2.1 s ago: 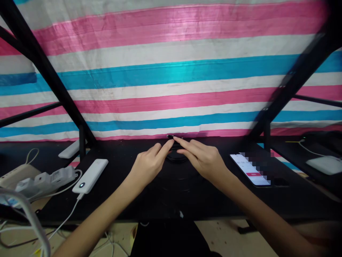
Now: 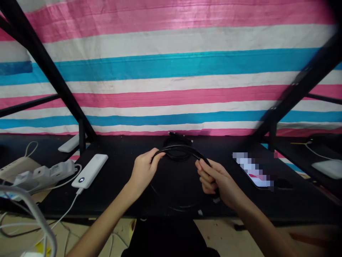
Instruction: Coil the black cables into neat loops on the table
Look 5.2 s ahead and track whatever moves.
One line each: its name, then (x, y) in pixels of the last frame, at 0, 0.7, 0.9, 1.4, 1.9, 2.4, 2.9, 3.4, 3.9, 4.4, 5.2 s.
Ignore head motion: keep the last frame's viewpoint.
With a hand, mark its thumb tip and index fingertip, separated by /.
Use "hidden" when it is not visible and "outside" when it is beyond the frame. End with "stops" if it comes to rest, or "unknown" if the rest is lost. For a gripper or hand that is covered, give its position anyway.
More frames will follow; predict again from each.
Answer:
black cable with silver plugs: (181, 171) (176, 177) (174, 172) (170, 168) (168, 155) (177, 142) (178, 145) (177, 145) (177, 146) (173, 145) (173, 145)
left hand: (164, 153)/(162, 159) (166, 155)/(157, 171) (157, 153)/(152, 168) (165, 147)/(158, 163) (146, 134)/(147, 146) (164, 134)/(165, 139) (165, 143)/(163, 139) (154, 151)/(153, 154) (155, 153)/(154, 155) stops
right hand: (199, 159)/(200, 171) (188, 158)/(196, 169) (194, 152)/(204, 168) (177, 149)/(176, 154) (178, 142)/(180, 148) (189, 141)/(185, 143) (191, 145)/(189, 142) (193, 146)/(191, 150) (192, 150)/(189, 148) (194, 150)/(193, 150) (194, 152)/(194, 151)

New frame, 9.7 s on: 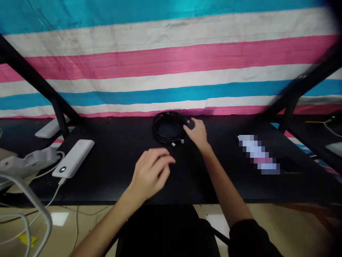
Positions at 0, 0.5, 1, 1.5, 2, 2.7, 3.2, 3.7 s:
black cable with silver plugs: (170, 127) (173, 129) (144, 134) (128, 134) (122, 132) (105, 121) (109, 127) (66, 113)
coiled black cable bundle: (169, 128) (174, 130) (145, 135) (127, 136) (121, 134) (116, 131) stops
right hand: (185, 126)/(190, 119) (187, 131)/(187, 128) (184, 131)/(182, 129) (182, 132)/(179, 131) (182, 131)/(180, 130) (181, 133)/(178, 132) stops

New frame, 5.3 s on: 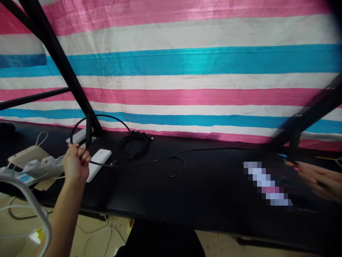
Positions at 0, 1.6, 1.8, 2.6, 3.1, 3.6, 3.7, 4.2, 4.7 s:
black cable with silver plugs: (134, 156) (150, 167) (164, 164) (163, 139) (167, 140) (151, 135) (148, 133) (179, 131) (180, 153)
left hand: (79, 141)/(80, 147) (131, 164)/(133, 169) (139, 152)/(141, 153) (153, 121)/(154, 120) (141, 125)/(145, 127) (130, 120)/(132, 124) (127, 119)/(131, 122) (169, 123)/(173, 122) (178, 128)/(176, 137)

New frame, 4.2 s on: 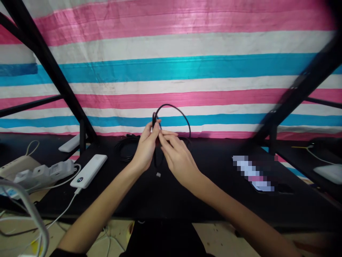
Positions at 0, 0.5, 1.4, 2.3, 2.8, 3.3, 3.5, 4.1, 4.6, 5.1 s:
black cable with silver plugs: (170, 130) (171, 149) (176, 131) (180, 133) (172, 141) (172, 136) (176, 130) (170, 130) (167, 132) (179, 141)
left hand: (161, 124)/(164, 123) (168, 127)/(167, 135) (161, 152)/(152, 135) (140, 132)/(133, 140) (144, 131)/(145, 129) (141, 130)/(154, 136) (139, 131)/(153, 135) (151, 138)/(152, 134) (139, 132)/(151, 135) (171, 151)/(151, 118)
right hand: (163, 148)/(153, 134) (174, 131)/(175, 130) (197, 109)/(206, 131) (215, 110)/(229, 124) (196, 121)/(201, 129) (190, 123)/(187, 123) (198, 116)/(191, 117) (191, 121)/(183, 126) (185, 135)/(178, 137) (179, 140)/(173, 138)

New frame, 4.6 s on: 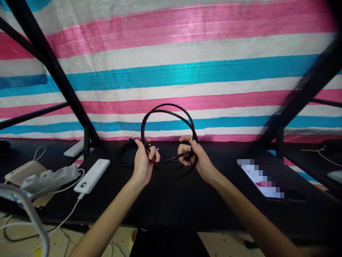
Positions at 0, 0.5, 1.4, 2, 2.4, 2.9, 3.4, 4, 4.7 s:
black cable with silver plugs: (168, 137) (180, 147) (174, 154) (175, 145) (181, 142) (179, 124) (178, 137) (172, 127) (181, 140)
left hand: (141, 138)/(153, 141) (172, 157)/(152, 124) (159, 140)/(161, 140) (151, 144)/(149, 143) (139, 152)/(138, 159) (138, 163)/(150, 151) (156, 132)/(149, 131) (144, 124)/(145, 132) (157, 147)/(155, 149)
right hand: (186, 141)/(179, 143) (180, 146)/(174, 143) (183, 131)/(175, 131) (187, 133)/(184, 137) (203, 123)/(198, 127) (219, 108)/(210, 110) (200, 118)/(194, 119) (198, 117)/(195, 117) (196, 120)/(196, 123)

